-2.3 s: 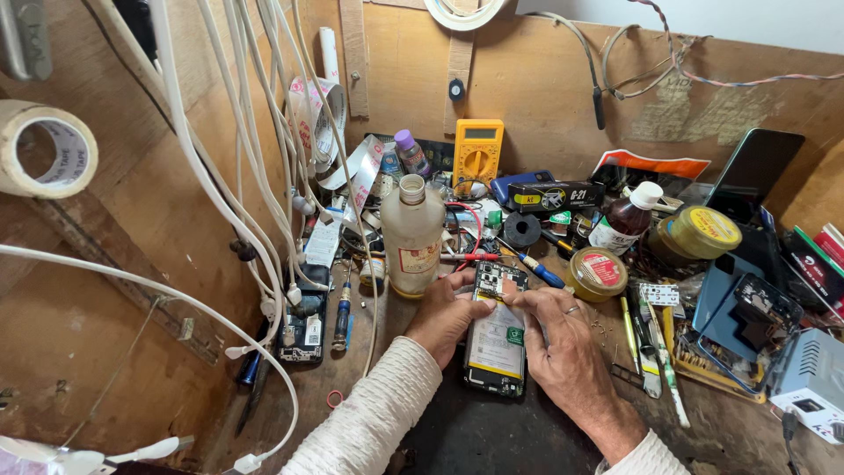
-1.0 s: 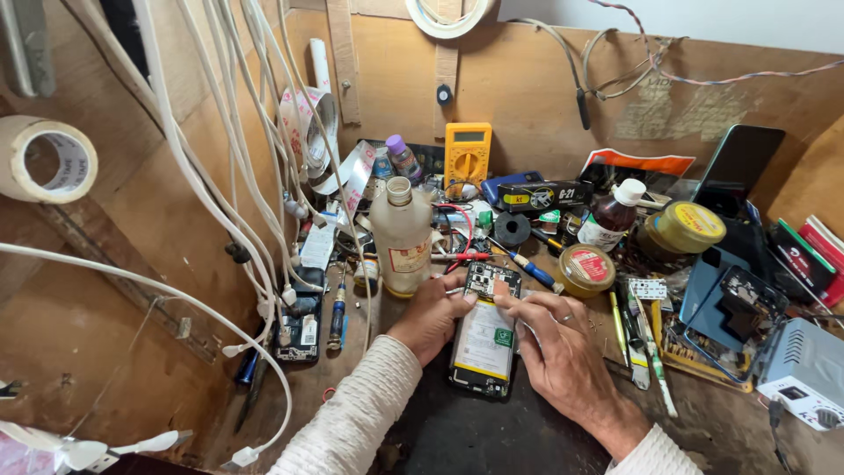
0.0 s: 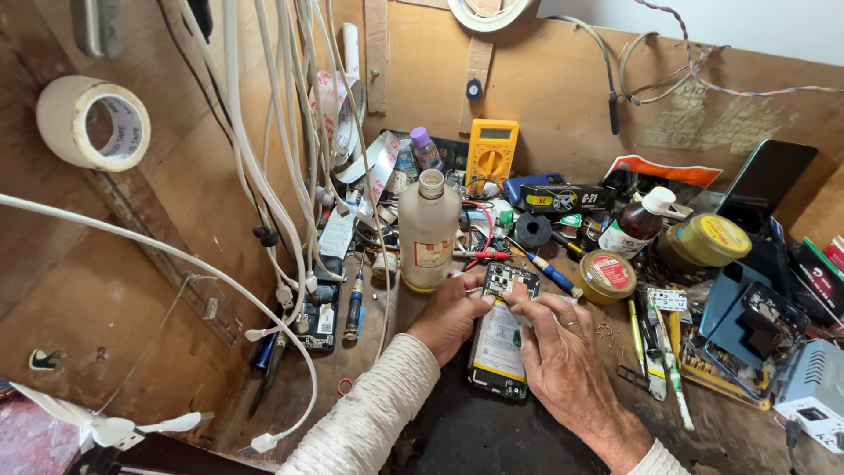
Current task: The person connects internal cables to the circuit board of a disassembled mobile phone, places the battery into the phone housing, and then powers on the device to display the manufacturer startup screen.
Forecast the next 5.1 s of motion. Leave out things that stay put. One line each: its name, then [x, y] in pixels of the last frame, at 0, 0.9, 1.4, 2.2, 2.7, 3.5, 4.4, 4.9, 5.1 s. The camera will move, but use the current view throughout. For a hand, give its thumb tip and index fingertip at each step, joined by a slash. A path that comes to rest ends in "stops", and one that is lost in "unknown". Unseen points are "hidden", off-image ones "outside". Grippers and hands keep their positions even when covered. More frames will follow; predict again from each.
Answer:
right hand: [525, 335]/[519, 306] [516, 340]/[507, 294] [523, 341]/[514, 298] [517, 341]/[508, 297] [533, 337]/[526, 309] [528, 341]/[519, 306] [513, 348]/[505, 302] stops

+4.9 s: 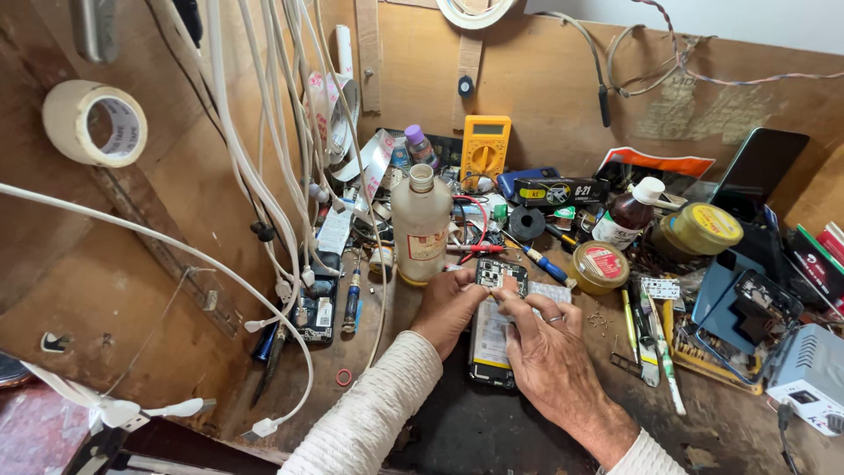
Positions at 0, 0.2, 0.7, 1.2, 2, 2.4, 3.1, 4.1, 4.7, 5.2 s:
right hand: [511, 337]/[500, 292] [511, 338]/[501, 291] [534, 309]/[539, 288] [503, 284]/[523, 267] [501, 292]/[529, 267] [499, 289]/[526, 266] [501, 292]/[526, 269] [512, 320]/[516, 289] [511, 320]/[514, 300] [497, 295]/[502, 280]

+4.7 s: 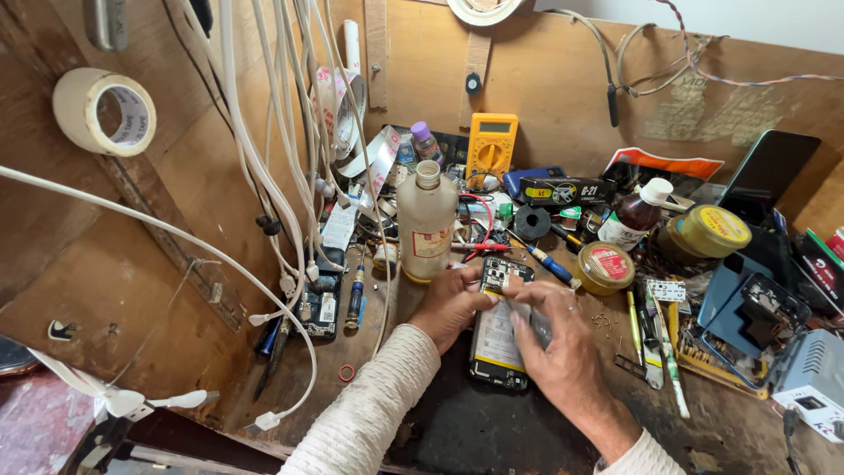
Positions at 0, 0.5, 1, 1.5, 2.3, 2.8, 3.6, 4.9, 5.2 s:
right hand: [517, 318]/[520, 298] [503, 293]/[508, 278] [498, 295]/[507, 285] [504, 288]/[512, 277] [499, 295]/[507, 285] [499, 289]/[516, 272] [511, 316]/[525, 308] [513, 323]/[506, 293] [514, 324]/[500, 286]

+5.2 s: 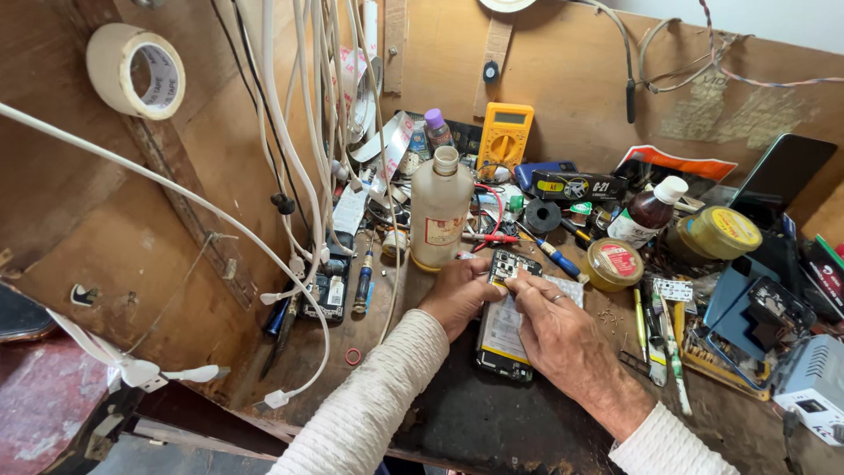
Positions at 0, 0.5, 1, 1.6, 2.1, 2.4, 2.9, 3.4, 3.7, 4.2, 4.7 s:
left hand: [501, 295]/[517, 271] [500, 295]/[516, 270] [500, 295]/[516, 269] [504, 279]/[508, 285] [506, 280]/[511, 280] stops
right hand: [526, 316]/[515, 277] [527, 316]/[518, 276] [531, 321]/[516, 278] [535, 324]/[524, 282] [533, 327]/[523, 283] [535, 318]/[533, 288] [533, 325]/[526, 283] [540, 318]/[532, 283] [556, 317]/[561, 303] [545, 322]/[540, 304] [541, 326]/[532, 286]

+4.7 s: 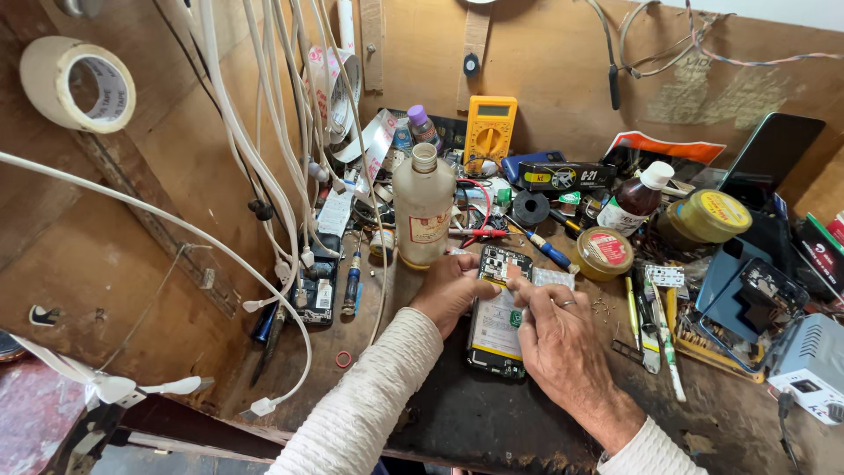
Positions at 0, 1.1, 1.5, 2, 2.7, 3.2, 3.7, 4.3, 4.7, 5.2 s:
left hand: [494, 291]/[498, 270] [505, 281]/[501, 276] [504, 281]/[500, 276] [509, 279]/[502, 275] [494, 292]/[496, 273] [491, 293]/[497, 272] [491, 294]/[496, 270] [503, 285]/[499, 268] [500, 285]/[500, 267] [493, 294]/[501, 262]
right hand: [527, 319]/[516, 279] [529, 327]/[519, 289] [530, 321]/[521, 292] [525, 324]/[516, 280] [528, 324]/[516, 278] [527, 322]/[514, 285] [523, 327]/[515, 281] [543, 288]/[552, 281] [517, 279]/[533, 282] [522, 279]/[533, 266]

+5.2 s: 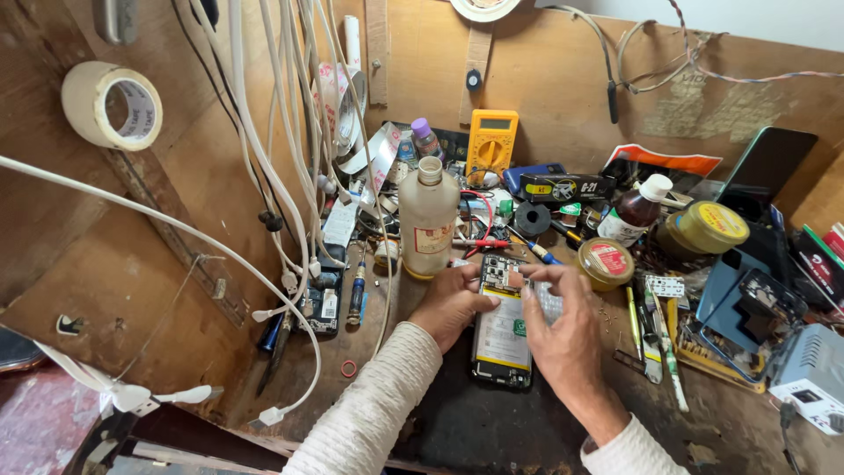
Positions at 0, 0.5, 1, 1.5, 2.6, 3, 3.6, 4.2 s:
opened smartphone with exposed battery: [502, 323] [523, 323] [580, 256] [529, 254] [525, 262] stops
left hand: [497, 306]/[505, 274] [523, 300]/[533, 261] [530, 225]/[493, 197] [538, 277]/[522, 242] [527, 289]/[528, 251] stops
right hand: [526, 291]/[537, 278] [564, 271]/[552, 283] [645, 276]/[623, 275] [554, 298]/[545, 296] [545, 282]/[550, 275] [544, 278]/[549, 273] [547, 278]/[549, 264] [556, 276]/[560, 255]

